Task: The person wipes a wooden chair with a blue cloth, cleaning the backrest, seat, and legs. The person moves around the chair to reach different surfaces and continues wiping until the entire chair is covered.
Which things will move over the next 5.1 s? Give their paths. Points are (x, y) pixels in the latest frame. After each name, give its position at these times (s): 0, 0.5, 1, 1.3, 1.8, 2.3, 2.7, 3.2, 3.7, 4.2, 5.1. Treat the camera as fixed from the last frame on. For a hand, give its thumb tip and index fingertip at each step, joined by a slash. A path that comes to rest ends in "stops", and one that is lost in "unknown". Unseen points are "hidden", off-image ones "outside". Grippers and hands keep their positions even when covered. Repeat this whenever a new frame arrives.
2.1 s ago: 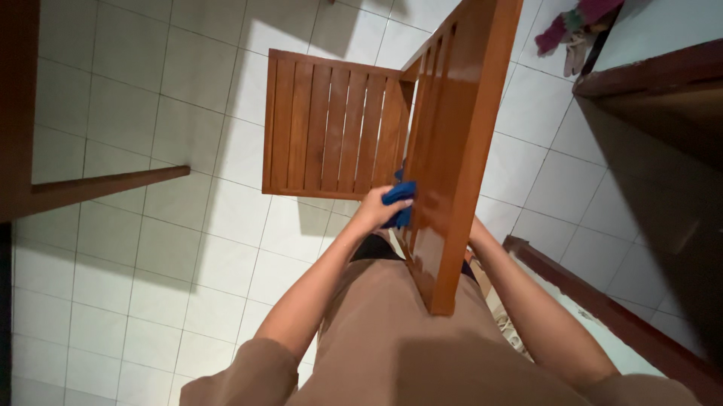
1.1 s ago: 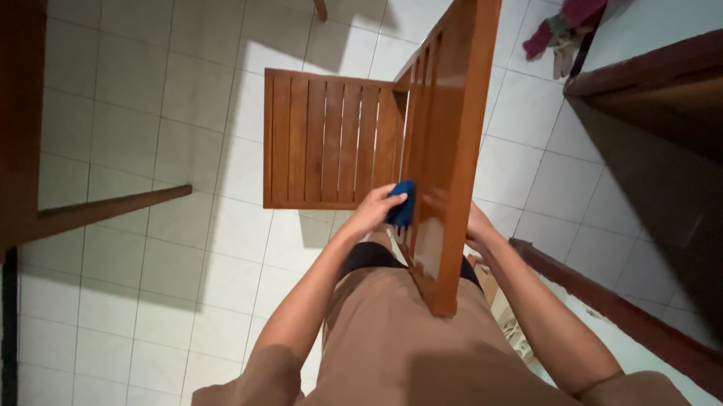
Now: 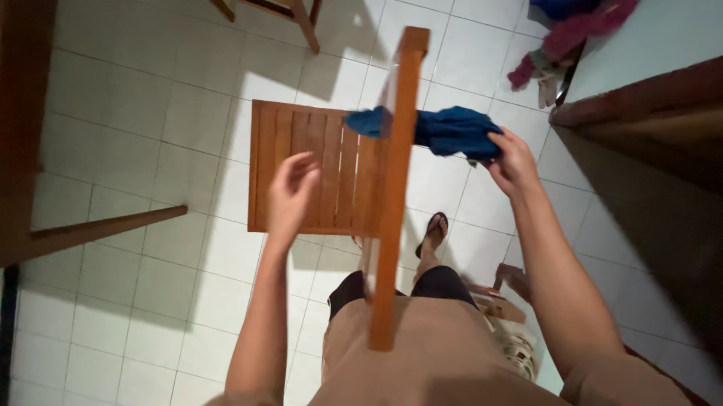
blue cloth: (444, 131) (562, 252) (519, 297) (519, 295) (532, 318) (528, 312) (502, 261) (436, 230) (393, 190) (367, 173) (395, 135)
left hand: (316, 172)/(312, 154) (506, 294)/(502, 285) (473, 265)/(478, 268) (482, 282)/(497, 285) (506, 309)/(508, 318) (521, 316)/(515, 301) (544, 324)/(519, 299) (416, 319)/(418, 304) (395, 195)/(395, 177) (337, 168)/(333, 162) (390, 103)/(386, 103)
right hand: (493, 133)/(483, 124) (581, 255)/(571, 245) (560, 313)/(550, 310) (538, 316)/(534, 276) (562, 320)/(558, 303) (560, 327)/(550, 297) (505, 268)/(497, 257) (429, 223)/(424, 214) (406, 193)/(395, 183) (418, 183)/(406, 180) (417, 120)/(411, 112)

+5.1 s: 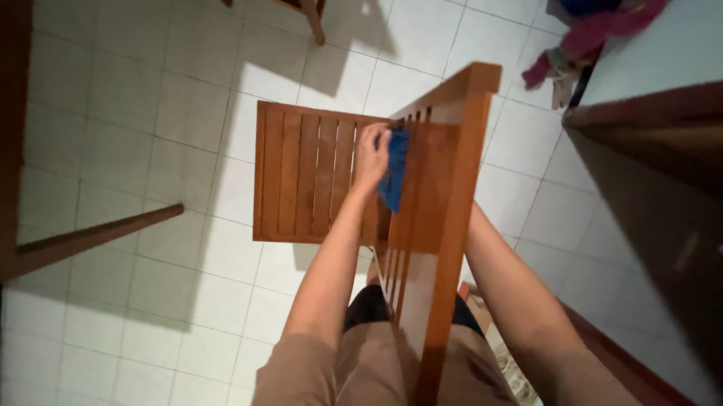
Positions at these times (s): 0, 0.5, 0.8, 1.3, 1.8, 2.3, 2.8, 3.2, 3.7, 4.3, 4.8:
blue cloth: (394, 168) (401, 133) (399, 140) (393, 217) (387, 268) (384, 269) (389, 207) (389, 98) (391, 135) (386, 222) (383, 278)
left hand: (391, 135)/(387, 134) (399, 102)/(397, 97) (406, 135)/(401, 118) (391, 225)/(394, 210) (381, 277)/(387, 265) (385, 274)/(387, 274) (390, 189)/(393, 192) (383, 96)/(390, 87) (378, 160)/(389, 136) (370, 240)/(385, 221) (372, 297)/(378, 284)
right hand: (418, 155)/(413, 146) (423, 135)/(417, 127) (426, 129)/(420, 121) (423, 225)/(416, 217) (412, 287)/(405, 279) (420, 275)/(414, 269) (419, 205)/(408, 204) (421, 113)/(407, 112) (422, 140)/(409, 138) (416, 237)/(402, 233) (432, 278)/(429, 278)

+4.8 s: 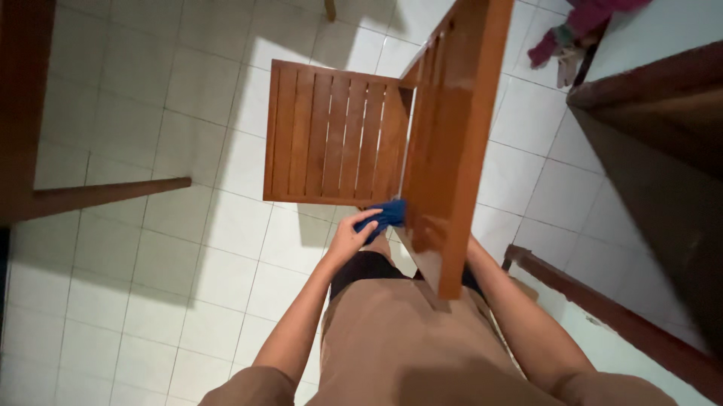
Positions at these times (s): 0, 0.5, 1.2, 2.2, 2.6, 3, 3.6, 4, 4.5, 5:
blue cloth: (385, 217) (501, 251) (561, 304) (288, 324) (226, 298) (307, 246) (396, 316) (439, 275) (411, 285) (394, 284)
left hand: (376, 225)/(381, 214) (369, 265)/(371, 258) (497, 316)/(498, 300) (231, 367)/(235, 346) (185, 319)/(186, 304) (253, 241)/(245, 224) (346, 273)/(369, 250) (397, 248)/(425, 244) (377, 248)/(390, 247) (367, 254)/(390, 256)
right hand: (431, 221)/(428, 223) (552, 255)/(557, 263) (614, 317)/(614, 313) (330, 313)/(329, 292) (304, 281)/(289, 265) (357, 281)/(355, 258) (382, 327)/(428, 381) (432, 283)/(453, 312) (422, 317)/(454, 313) (412, 316)/(440, 310)

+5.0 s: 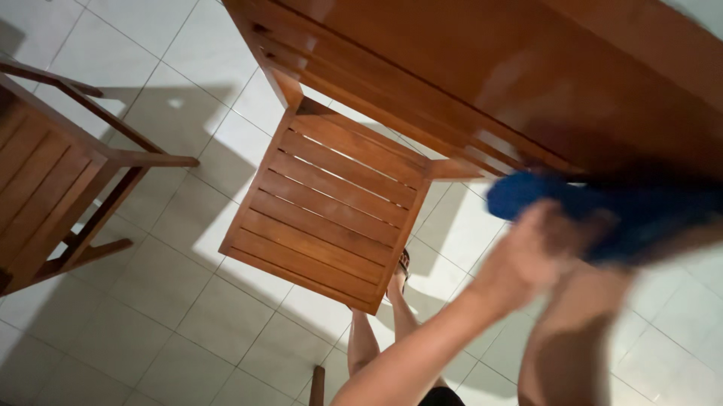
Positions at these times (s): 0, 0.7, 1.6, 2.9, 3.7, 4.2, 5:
blue cloth: (616, 214) (496, 168) (477, 147) (301, 74) (316, 93) (320, 123) (353, 227)
left hand: (570, 250)/(592, 218) (498, 183)/(487, 151) (484, 163)/(488, 148) (301, 101)/(272, 68) (308, 108)/(305, 91) (322, 144)/(313, 128) (292, 250)/(270, 249)
right hand: (668, 197)/(658, 150) (550, 164)/(533, 148) (513, 134)/(489, 128) (340, 95)/(338, 81) (327, 105)/(327, 94) (337, 133)/(333, 114) (331, 241)/(346, 200)

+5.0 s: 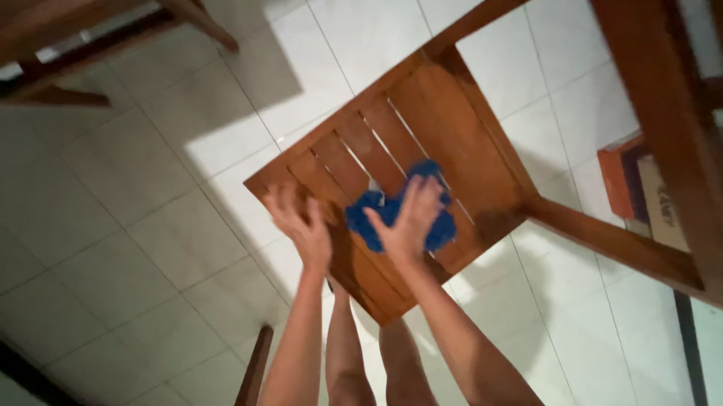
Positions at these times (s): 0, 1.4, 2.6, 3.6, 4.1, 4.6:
blue cloth: (401, 214) (441, 134) (446, 110) (517, 177) (450, 267) (410, 270)
left hand: (318, 203)/(292, 186) (267, 195)/(249, 189) (267, 200)/(249, 195) (268, 219)/(245, 213) (327, 280)/(326, 270) (330, 282)/(330, 274)
right hand: (365, 215)/(412, 180) (415, 157)/(430, 119) (440, 118)/(451, 87) (495, 192)/(519, 164) (450, 289)/(454, 266) (409, 311)/(410, 282)

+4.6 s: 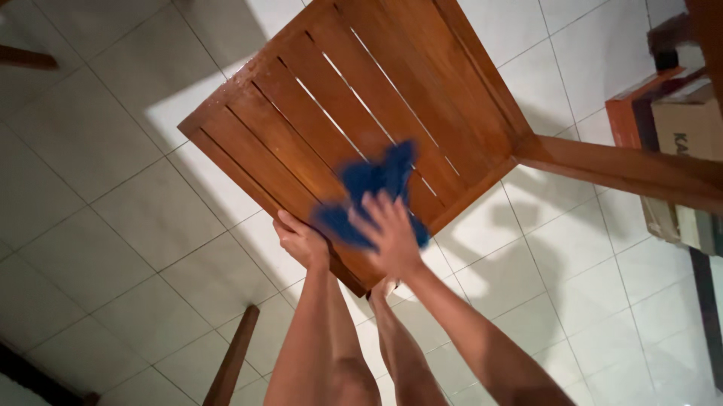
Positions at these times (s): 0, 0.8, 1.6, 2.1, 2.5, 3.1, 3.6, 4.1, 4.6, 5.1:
blue cloth: (371, 200) (330, 168) (294, 31) (255, 139) (371, 238) (244, 137) (276, 159) (342, 233) (370, 155) (462, 129)
left hand: (281, 212)/(286, 209) (280, 209)/(291, 207) (287, 209)/(280, 205) (284, 224)/(271, 215) (269, 260)/(268, 245) (243, 246)/(245, 228) (244, 228)/(236, 211) (263, 226)/(243, 208) (318, 223)/(288, 203) (319, 221)/(289, 202)
right hand: (373, 245)/(370, 211) (331, 207)/(322, 175) (265, 81)/(258, 24) (258, 206)/(226, 168) (374, 292)/(354, 261) (235, 190)/(205, 133) (272, 214)/(253, 172) (327, 259)/(320, 222) (370, 185)/(369, 149) (451, 155)/(462, 127)

